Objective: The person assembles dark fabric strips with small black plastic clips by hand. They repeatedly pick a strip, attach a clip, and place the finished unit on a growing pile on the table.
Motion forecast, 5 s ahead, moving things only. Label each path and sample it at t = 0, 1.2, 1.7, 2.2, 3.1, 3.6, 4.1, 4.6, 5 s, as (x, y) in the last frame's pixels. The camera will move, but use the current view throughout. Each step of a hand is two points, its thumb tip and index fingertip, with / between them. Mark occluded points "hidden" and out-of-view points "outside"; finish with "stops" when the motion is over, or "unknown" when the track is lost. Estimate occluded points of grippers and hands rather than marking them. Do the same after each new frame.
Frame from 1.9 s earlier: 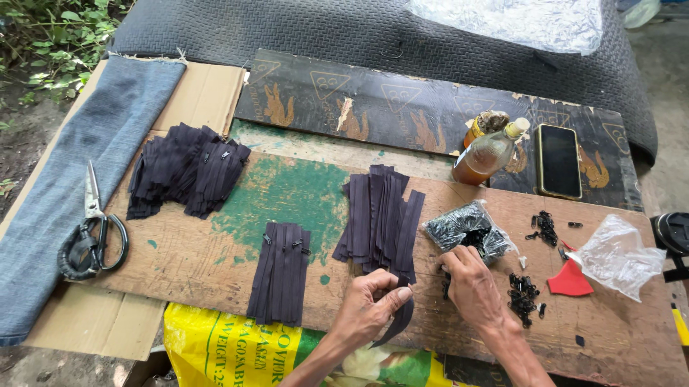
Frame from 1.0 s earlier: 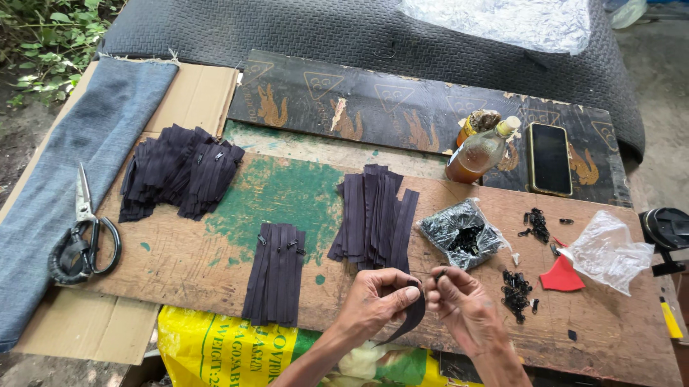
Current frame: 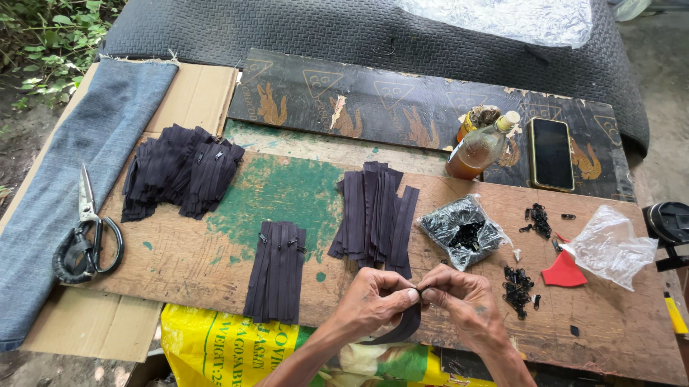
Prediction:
dark zipper strip: (410, 320) (415, 336) (416, 344) (417, 347) (417, 353) stops
small black zipper slider: (419, 290) (419, 306) (421, 318) (422, 321) (426, 324) stops
left hand: (416, 293)/(418, 302) (412, 307)/(413, 313) (416, 324)/(416, 329) (419, 329)/(416, 334) stops
right hand: (426, 297)/(422, 289) (430, 317)/(429, 279) (432, 337)/(432, 292) (431, 336)/(428, 295) (433, 334)/(428, 315) (433, 335)/(428, 319) (432, 333)/(429, 323) (431, 334)/(437, 329) (430, 331)/(431, 329)

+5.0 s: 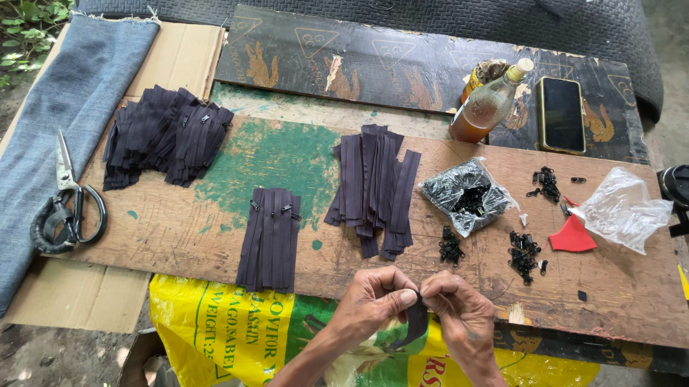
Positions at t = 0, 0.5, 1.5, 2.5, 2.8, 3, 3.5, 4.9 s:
dark zipper strip: (417, 320) (409, 316) (402, 305) (269, 232) (259, 237) (267, 240) stops
dark zipper strip: (404, 198) (404, 198) (404, 198) (397, 200) (400, 204) (408, 209) (439, 237) (413, 319)
left hand: (414, 295)/(414, 297) (409, 285)/(412, 286) (398, 260)/(397, 270) (302, 247)/(285, 217) (309, 237)/(286, 205) (378, 209)/(346, 173) (413, 223)/(377, 182) (414, 291)/(415, 286)
right hand: (425, 298)/(426, 296) (421, 308)/(427, 295) (415, 290)/(414, 286) (403, 215)/(418, 194) (406, 223)/(417, 205) (414, 226)/(425, 211) (439, 260)/(452, 244) (424, 291)/(420, 287)

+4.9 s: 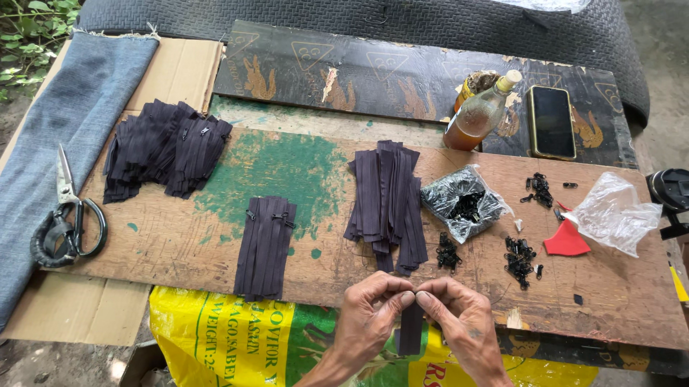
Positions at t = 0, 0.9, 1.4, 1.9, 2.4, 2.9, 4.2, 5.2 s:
dark zipper strip: (410, 325) (410, 331) (394, 321) (392, 321) (404, 316) (409, 324) (406, 331) (403, 317)
left hand: (411, 297)/(413, 292) (410, 321)/(411, 310) (402, 305)/(405, 304) (401, 303)/(403, 304) (417, 291)/(413, 289) (419, 299)/(420, 309) (414, 302)/(417, 309) (405, 286)/(410, 292)
right hand: (421, 297)/(418, 293) (425, 299)/(417, 299) (450, 269)/(447, 262) (441, 263)/(442, 260) (433, 294)/(433, 287) (429, 300)/(424, 292) (430, 299)/(425, 291) (419, 289)/(419, 264)

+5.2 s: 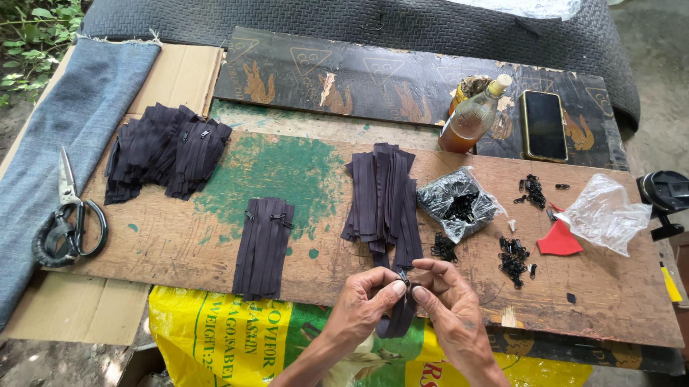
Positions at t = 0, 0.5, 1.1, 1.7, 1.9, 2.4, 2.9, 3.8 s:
dark zipper strip: (399, 315) (401, 323) (402, 324) (404, 325) (407, 320) (410, 324) (409, 324) (415, 325)
small black zipper slider: (407, 283) (407, 294) (409, 297) (411, 298) (415, 303) (417, 295) stops
left hand: (402, 286)/(406, 291) (402, 299)/(404, 306) (404, 304)/(405, 307) (406, 305)/(405, 308) (409, 301)/(410, 304) (409, 297)/(414, 298) stops
right hand: (416, 288)/(415, 264) (419, 313)/(415, 275) (419, 313)/(415, 276) (421, 314)/(415, 278) (422, 309)/(415, 301) (426, 306)/(423, 289) (425, 306)/(420, 292) (426, 303)/(427, 297)

